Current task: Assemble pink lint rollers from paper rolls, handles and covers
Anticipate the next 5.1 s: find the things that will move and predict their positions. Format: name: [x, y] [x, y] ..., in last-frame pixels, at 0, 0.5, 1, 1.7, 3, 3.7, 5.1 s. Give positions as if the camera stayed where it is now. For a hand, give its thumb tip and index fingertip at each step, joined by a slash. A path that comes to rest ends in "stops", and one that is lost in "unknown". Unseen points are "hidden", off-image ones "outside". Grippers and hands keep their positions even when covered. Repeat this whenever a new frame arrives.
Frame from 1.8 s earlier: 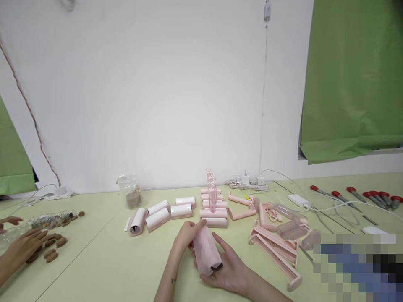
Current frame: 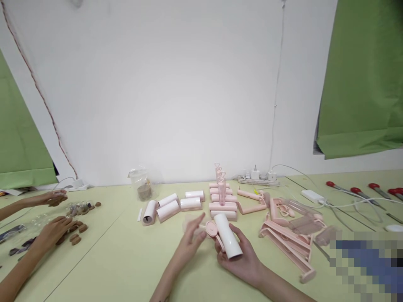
white paper roll: [228, 236] [220, 256] [221, 253] [205, 230] [220, 235] [224, 234] [220, 242]
round pink end cap: [212, 228] [204, 226] [207, 228] [189, 220] [208, 248] [221, 255] [222, 264]
round pink end cap: [220, 243] [218, 273] [217, 267] [223, 240] [231, 223] [227, 214] hidden
pink roller frame: [287, 251] [287, 251] [287, 251] [287, 251] [287, 251] [287, 251] [236, 236]
left hand: [203, 231]/[202, 215] [203, 226]/[207, 220] [208, 231]/[212, 222] [192, 224]/[192, 213] [216, 247]/[211, 236] [218, 216]/[220, 214] [219, 227]/[217, 223]
right hand: [226, 224]/[217, 229] [218, 239]/[204, 248] [217, 237]/[209, 249] [222, 230]/[220, 227] [219, 247]/[228, 211] [223, 259]/[227, 208] [229, 226]/[229, 213]

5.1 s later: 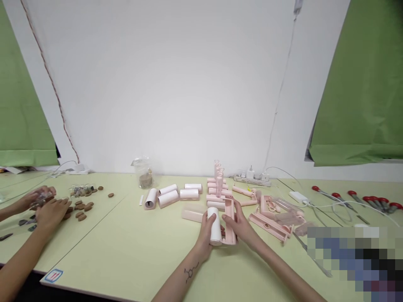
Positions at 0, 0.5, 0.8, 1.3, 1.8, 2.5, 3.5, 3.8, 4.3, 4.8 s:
white paper roll: [215, 226] [218, 230] [221, 230] [215, 235] [213, 243] [212, 238] [215, 258] [210, 242] [214, 224] [225, 223]
round pink end cap: [215, 244] [221, 249] [222, 250] hidden hidden hidden hidden hidden hidden hidden
pink roller frame: [230, 221] [229, 233] [231, 237] [217, 248] [216, 261] [213, 252] [217, 273] [213, 255] [221, 231] [234, 223]
left hand: [216, 213]/[213, 211] [219, 217]/[216, 213] [228, 223]/[223, 214] [220, 250]/[223, 225] [221, 261]/[224, 233] [218, 256]/[220, 221] [224, 283]/[226, 255] [220, 263]/[221, 233] [225, 228]/[220, 212] [194, 204]/[190, 195]
right hand: [224, 213]/[225, 203] [227, 218]/[228, 213] [230, 218]/[228, 213] [231, 238]/[229, 235] [234, 245]/[232, 245] [232, 239]/[226, 236] [233, 257]/[235, 260] [229, 235]/[231, 245] [224, 225]/[219, 224] [233, 212]/[228, 214]

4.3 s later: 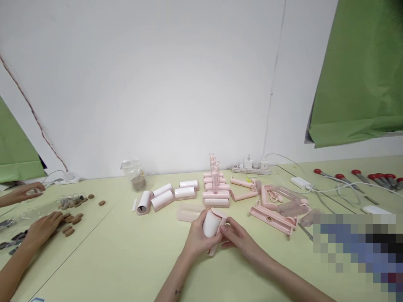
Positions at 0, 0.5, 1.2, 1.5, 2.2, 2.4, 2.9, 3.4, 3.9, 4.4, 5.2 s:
white paper roll: [211, 226] [223, 224] [229, 226] [224, 234] [225, 241] [225, 241] [225, 242] [216, 239] [225, 240] stops
translucent pink cover: [188, 215] [192, 215] [224, 243] [227, 245] [226, 246] [226, 246] [226, 246] [226, 245] [227, 244] [225, 244] [228, 245]
pink roller frame: [219, 234] [233, 223] [230, 214] [223, 223] [224, 230] [223, 230] [223, 230] [216, 230] [223, 229] [223, 229] [221, 233]
translucent pink tube handle: [292, 208] [292, 208] [292, 208] [292, 208] [292, 208] [292, 208] [292, 208] [292, 208] [250, 216] [239, 198] [225, 214]
left hand: [224, 230]/[218, 211] [188, 206]/[185, 195] [215, 250]/[209, 227] [219, 254]/[213, 226] [215, 246]/[212, 226] [215, 246]/[212, 228] [216, 247]/[211, 229] [217, 243]/[212, 226] [216, 245]/[211, 227] [215, 245]/[208, 222] [220, 253]/[205, 237]
right hand: [222, 226]/[217, 225] [232, 211]/[227, 212] [231, 216]/[226, 207] [219, 224]/[218, 220] [246, 202]/[239, 194] [292, 203]/[281, 203] [287, 200]/[282, 198] [221, 235]/[214, 221] [239, 215]/[241, 222] [236, 204]/[234, 203] [218, 206]/[230, 210]

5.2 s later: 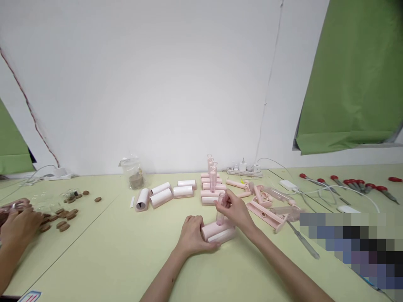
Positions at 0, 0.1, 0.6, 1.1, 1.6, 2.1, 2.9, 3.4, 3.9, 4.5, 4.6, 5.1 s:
pink roller frame: [217, 227] [217, 228] [218, 229] [217, 228] [217, 224] [217, 223] [225, 224] stops
pink handle cap with loop: hidden hidden hidden hidden hidden [267, 194] [221, 191] [218, 192] [209, 194] [218, 192] stops
left hand: [217, 245]/[202, 231] [218, 246]/[203, 232] [214, 245]/[207, 229] [214, 243]/[208, 227] [210, 236]/[208, 220] [210, 236]/[208, 223] [231, 200]/[223, 210] [229, 207]/[225, 206] [228, 205]/[222, 206] [229, 202]/[225, 203] [229, 201]/[225, 202] [229, 205]/[224, 208]
right hand: [216, 202]/[227, 205] [216, 203]/[227, 206] [215, 204]/[225, 206] [214, 207]/[221, 209] [260, 187]/[258, 188] [265, 192]/[267, 194] [222, 192]/[214, 189] [215, 196]/[212, 201] [208, 195]/[205, 203] [216, 192]/[210, 200] [215, 193]/[211, 201] [209, 191]/[207, 202]

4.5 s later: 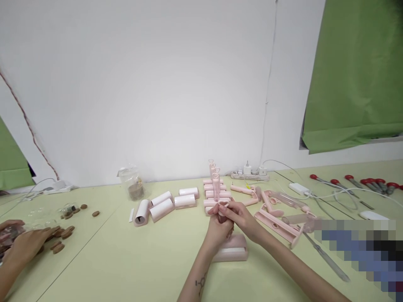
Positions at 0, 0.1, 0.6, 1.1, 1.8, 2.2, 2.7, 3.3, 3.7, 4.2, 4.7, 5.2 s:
white paper roll: [230, 252] [231, 253] [232, 256] [235, 255] [237, 255] [236, 254] [233, 253] [233, 251] [232, 252] [234, 251] [228, 236] [222, 216]
translucent pink cover: [230, 258] [231, 258] [233, 264] [235, 262] [239, 263] [237, 261] [234, 259] [233, 255] [233, 258] [238, 258] [230, 241] [224, 221]
pink roller frame: [232, 242] [232, 243] [233, 243] [235, 243] [234, 242] [234, 242] [232, 242] [233, 241] [231, 239] [230, 239] [225, 225] [220, 209]
translucent pink tube handle: [223, 220] [223, 220] [224, 219] [226, 221] [229, 224] [227, 224] [225, 223] [225, 224] [226, 224] [227, 221] [224, 210] [219, 196]
pink handle cap with loop: [223, 206] [223, 206] [227, 207] [226, 206] [227, 206] [225, 205] [224, 204] [223, 205] [223, 204] [226, 203] [224, 194] [219, 183]
left hand: [236, 215]/[232, 216] [236, 214]/[232, 215] [236, 219]/[230, 222] [237, 223]/[231, 220] [216, 204]/[229, 217] [223, 201]/[224, 215] [213, 206]/[227, 227] [221, 203]/[228, 216] [220, 206]/[227, 225] [231, 222]/[230, 211] [217, 237]/[210, 221] [205, 215]/[194, 199]
right hand: [221, 207]/[214, 215] [220, 207]/[215, 216] [212, 205]/[211, 217] [215, 209]/[211, 221] [221, 205]/[214, 215] [220, 203]/[210, 211] [212, 205]/[210, 212] [221, 219]/[200, 219] [221, 198]/[209, 195] unknown

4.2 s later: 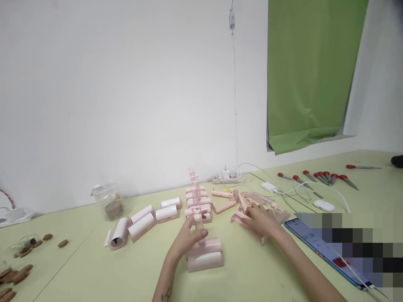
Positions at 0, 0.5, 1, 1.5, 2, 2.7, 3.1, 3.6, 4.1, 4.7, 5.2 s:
white paper roll: [205, 260] [204, 244] [198, 224] stops
translucent pink cover: [206, 266] [204, 249] [199, 228] stops
pink roller frame: [205, 247] [204, 234] [199, 217] stops
translucent pink tube handle: [200, 230] [202, 219] [197, 205] stops
pink handle cap with loop: [197, 212] [199, 203] [196, 192] stops
white paper roll: [142, 226] [142, 226] [142, 226] [146, 226] [174, 236] [207, 258] [206, 257] [209, 248] [216, 238] [214, 240] [211, 253]
translucent pink cover: [144, 232] [144, 232] [144, 232] [149, 231] [171, 244] [188, 255] [194, 259] [183, 235] [177, 246] [167, 246] [167, 246]
round pink end cap: hidden hidden hidden hidden hidden [201, 254] [205, 259] [210, 267] [217, 253] [215, 262] [218, 281]
round pink end cap: hidden hidden hidden hidden hidden hidden hidden [200, 255] [207, 241] [200, 240] [194, 229]
left hand: [206, 230]/[206, 219] [197, 247]/[191, 232] [186, 226]/[176, 211] [140, 235]/[141, 226] [163, 226]/[165, 221] [184, 227]/[193, 238] [198, 227]/[192, 240] [176, 215]/[177, 225] [172, 250]/[171, 232] [199, 230]/[200, 232] [191, 228]/[198, 224]

